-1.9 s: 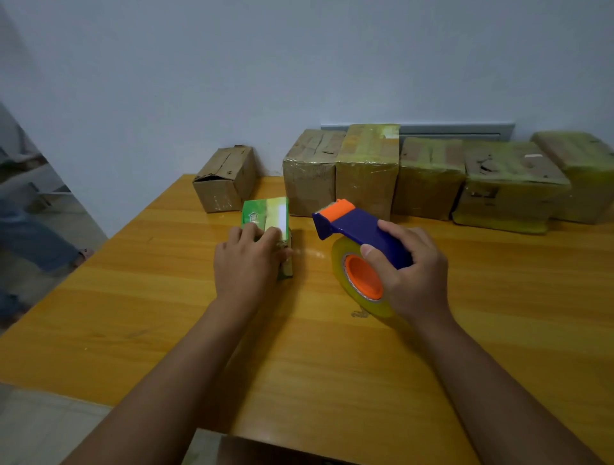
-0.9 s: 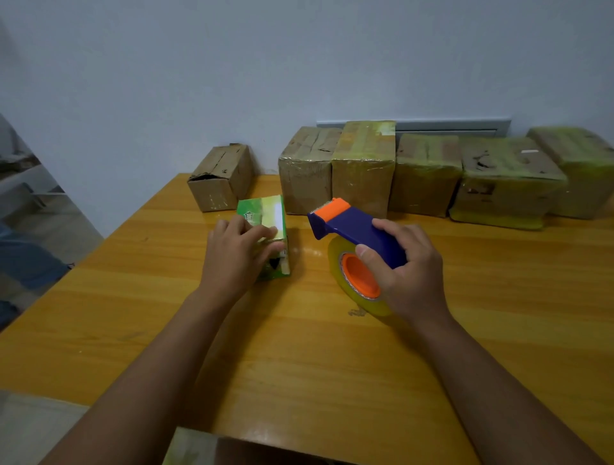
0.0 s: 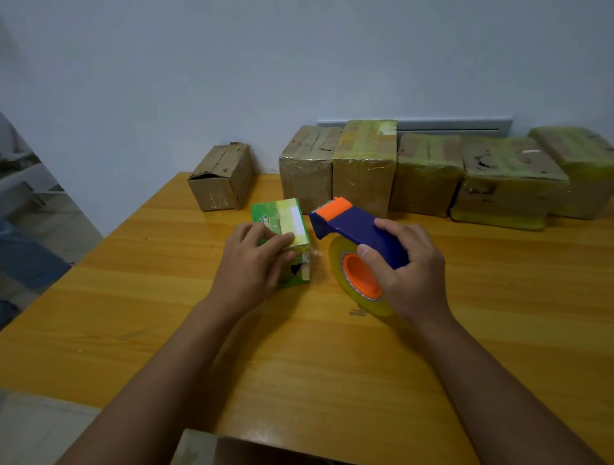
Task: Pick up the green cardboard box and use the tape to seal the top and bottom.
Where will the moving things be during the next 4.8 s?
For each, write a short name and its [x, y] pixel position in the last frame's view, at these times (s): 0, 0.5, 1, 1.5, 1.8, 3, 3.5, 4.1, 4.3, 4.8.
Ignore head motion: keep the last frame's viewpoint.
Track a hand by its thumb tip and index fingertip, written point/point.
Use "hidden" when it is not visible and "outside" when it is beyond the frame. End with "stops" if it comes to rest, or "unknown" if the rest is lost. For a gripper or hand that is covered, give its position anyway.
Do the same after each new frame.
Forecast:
green cardboard box: [282, 239] [273, 243] [267, 248] [265, 249] [266, 250] [265, 249] [263, 250] [244, 223] [250, 212] [263, 176]
blue and orange tape dispenser: [362, 253] [361, 253] [361, 254] [360, 254] [361, 254] [360, 254] [360, 254] [330, 238] [318, 232] [302, 216]
left hand: [290, 251]/[287, 236] [278, 247]/[281, 238] [294, 262]/[285, 229] [276, 262]/[285, 232] [283, 268]/[282, 235] [286, 260]/[280, 235] [288, 262]/[281, 243] [229, 248]/[247, 217] [232, 234]/[247, 208] [246, 193]/[257, 162]
right hand: [366, 247]/[377, 217] [364, 247]/[377, 217] [365, 247]/[377, 218] [366, 247]/[378, 216] [365, 247]/[377, 217] [365, 247]/[378, 217] [365, 247]/[378, 217] [330, 228]/[346, 203] [316, 223]/[334, 200] [300, 209]/[320, 188]

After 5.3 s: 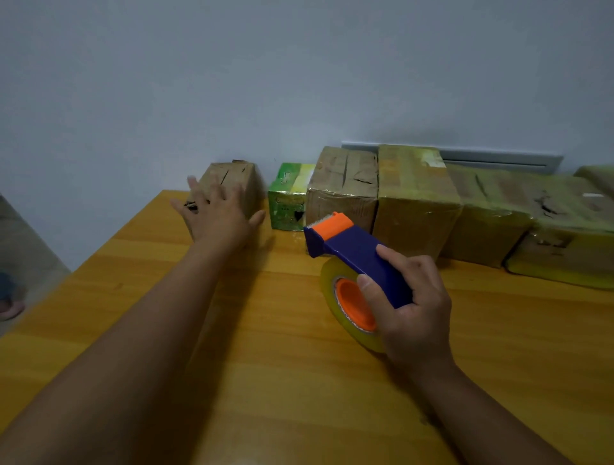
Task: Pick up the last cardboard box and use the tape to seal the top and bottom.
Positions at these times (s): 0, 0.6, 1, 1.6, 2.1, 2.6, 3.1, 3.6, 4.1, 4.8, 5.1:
blue and orange tape dispenser: [357, 279] [361, 283] [554, 447] outside outside outside outside outside outside [569, 360] [497, 344]
small brown cardboard box: [224, 194] [209, 270] [314, 367] [435, 382] [492, 437] [492, 437] [492, 437] [492, 437] [477, 420] [457, 440] [415, 436]
left hand: [261, 210]/[240, 182] [217, 304]/[215, 258] [269, 408]/[303, 376] [362, 349]/[397, 353] [451, 327]/[466, 342] [404, 273]/[416, 289] [319, 285]/[320, 296] [315, 312]/[317, 327] [326, 322]/[322, 341] [349, 345]/[319, 276] [321, 303]/[319, 259]
right hand: [367, 280]/[379, 247] [362, 277]/[384, 247] outside/[575, 343] outside outside outside outside outside/[598, 286] outside/[594, 286] [551, 307]/[526, 270] [478, 288]/[463, 259]

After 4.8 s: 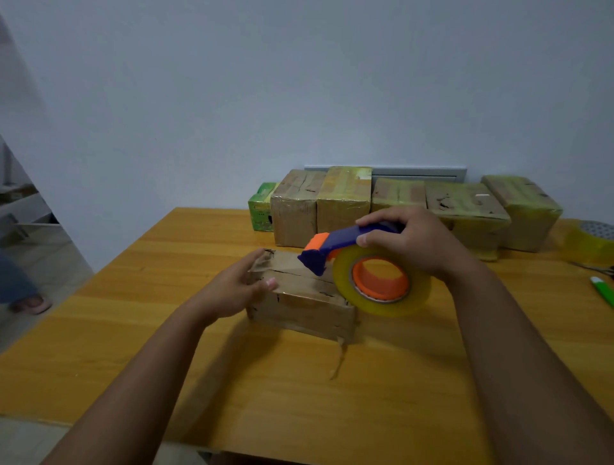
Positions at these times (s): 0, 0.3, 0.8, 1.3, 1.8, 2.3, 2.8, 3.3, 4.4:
blue and orange tape dispenser: [373, 266] [341, 261] [351, 264] [379, 285] [377, 297] [364, 299] [363, 299] [380, 310] [350, 299]
small brown cardboard box: [302, 294] [279, 289] [279, 290] [285, 289] [287, 289] [277, 281] [270, 278] [260, 274] [256, 272]
left hand: [278, 279]/[266, 245] [260, 253]/[266, 234] [266, 249]/[271, 240] [267, 253]/[270, 242] [273, 260]/[270, 251] [322, 307]/[306, 254] [307, 295]/[307, 259] [294, 285]/[288, 258] [297, 276]/[291, 250]
right hand: [358, 237]/[354, 222] [325, 231]/[324, 219] [336, 238]/[333, 227] [372, 272]/[370, 251] [380, 285]/[371, 262] [363, 286]/[361, 265] [361, 287]/[360, 265] [366, 294]/[365, 272] [316, 275]/[325, 281]

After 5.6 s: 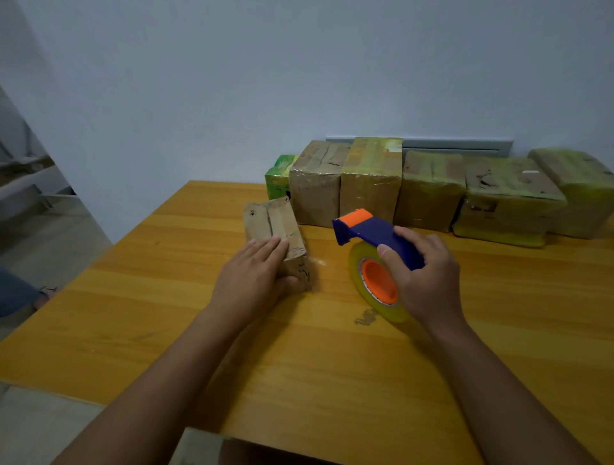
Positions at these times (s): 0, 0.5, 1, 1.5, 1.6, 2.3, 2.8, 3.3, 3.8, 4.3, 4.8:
blue and orange tape dispenser: [379, 263] [383, 263] [385, 263] [386, 263] [385, 263] [387, 263] [386, 263] [406, 267] [406, 288] [398, 295] [399, 295]
small brown cardboard box: [276, 244] [286, 243] [273, 244] [267, 248] [267, 247] [282, 237] [282, 240] [321, 259] [326, 261] stops
left hand: [292, 283]/[282, 244] [306, 270]/[285, 248] [285, 264]/[277, 228] [307, 259]/[294, 230] [327, 252]/[298, 222] [303, 254]/[305, 233] [291, 272]/[299, 252] [300, 276]/[320, 267] [332, 225]/[340, 248] [325, 234]/[342, 255] [327, 258]/[341, 253]
right hand: [381, 247]/[396, 227] [390, 253]/[403, 230] [394, 253]/[406, 229] [397, 252]/[408, 229] [398, 252]/[408, 228] [401, 255]/[409, 230] [398, 254]/[409, 230] [431, 248]/[421, 222] [431, 274]/[416, 239] [429, 282]/[412, 250] [433, 282]/[414, 249]

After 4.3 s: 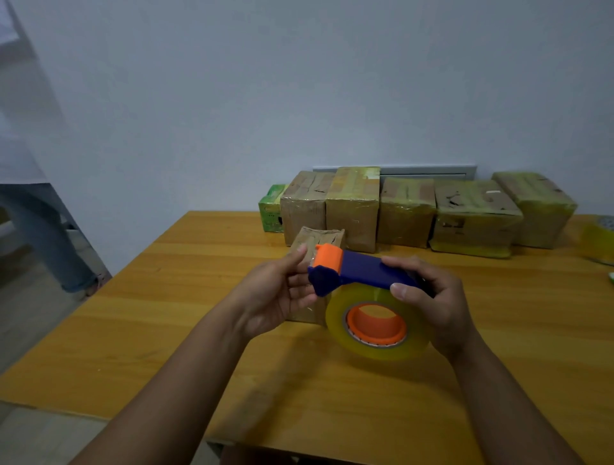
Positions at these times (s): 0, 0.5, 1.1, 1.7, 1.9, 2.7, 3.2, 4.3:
blue and orange tape dispenser: [371, 299] [372, 299] [373, 301] [386, 297] [382, 293] [373, 295] [371, 296] [393, 306]
small brown cardboard box: [311, 274] [311, 274] [311, 274] [311, 274] [311, 274] [308, 273] [311, 271] [300, 268]
left hand: [309, 250]/[325, 269] [312, 272]/[324, 267] [310, 279]/[318, 284] [273, 259]/[270, 269] [272, 263]/[270, 275] [264, 269]/[271, 266] [312, 306]/[300, 271] [288, 297]/[286, 277]
right hand: [395, 285]/[381, 260] [399, 286]/[383, 260] [392, 292]/[381, 263] [394, 298]/[379, 262] [384, 290]/[373, 258] [372, 289]/[362, 260] [373, 290]/[365, 261] [395, 301]/[384, 271]

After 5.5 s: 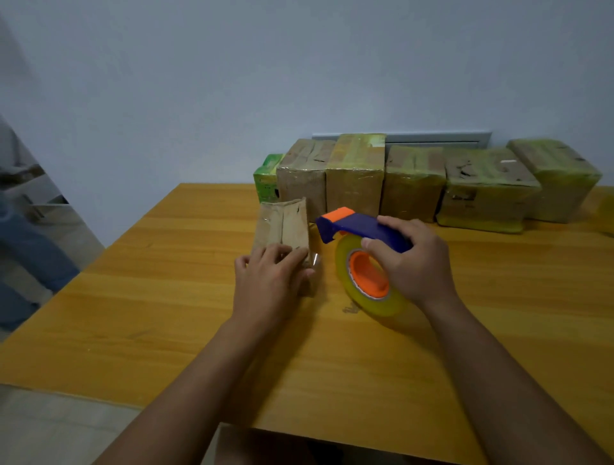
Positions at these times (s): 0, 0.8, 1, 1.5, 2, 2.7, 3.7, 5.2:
blue and orange tape dispenser: [367, 258] [370, 259] [370, 260] [369, 261] [369, 262] [369, 261] [369, 261] [375, 270]
small brown cardboard box: [283, 244] [282, 243] [282, 244] [285, 246] [283, 246] [264, 254] [276, 255] [291, 252]
left hand: [311, 270]/[303, 254] [317, 265]/[301, 259] [315, 269]/[301, 258] [308, 247]/[301, 254] [311, 261]/[301, 255] [282, 269]/[278, 250] [258, 276]/[271, 262] [267, 270]/[281, 266]
right hand: [365, 240]/[379, 216] [371, 249]/[385, 222] [371, 251]/[386, 223] [371, 254]/[386, 225] [371, 255]/[388, 225] [375, 255]/[388, 225] [375, 255]/[388, 225] [397, 260]/[388, 228]

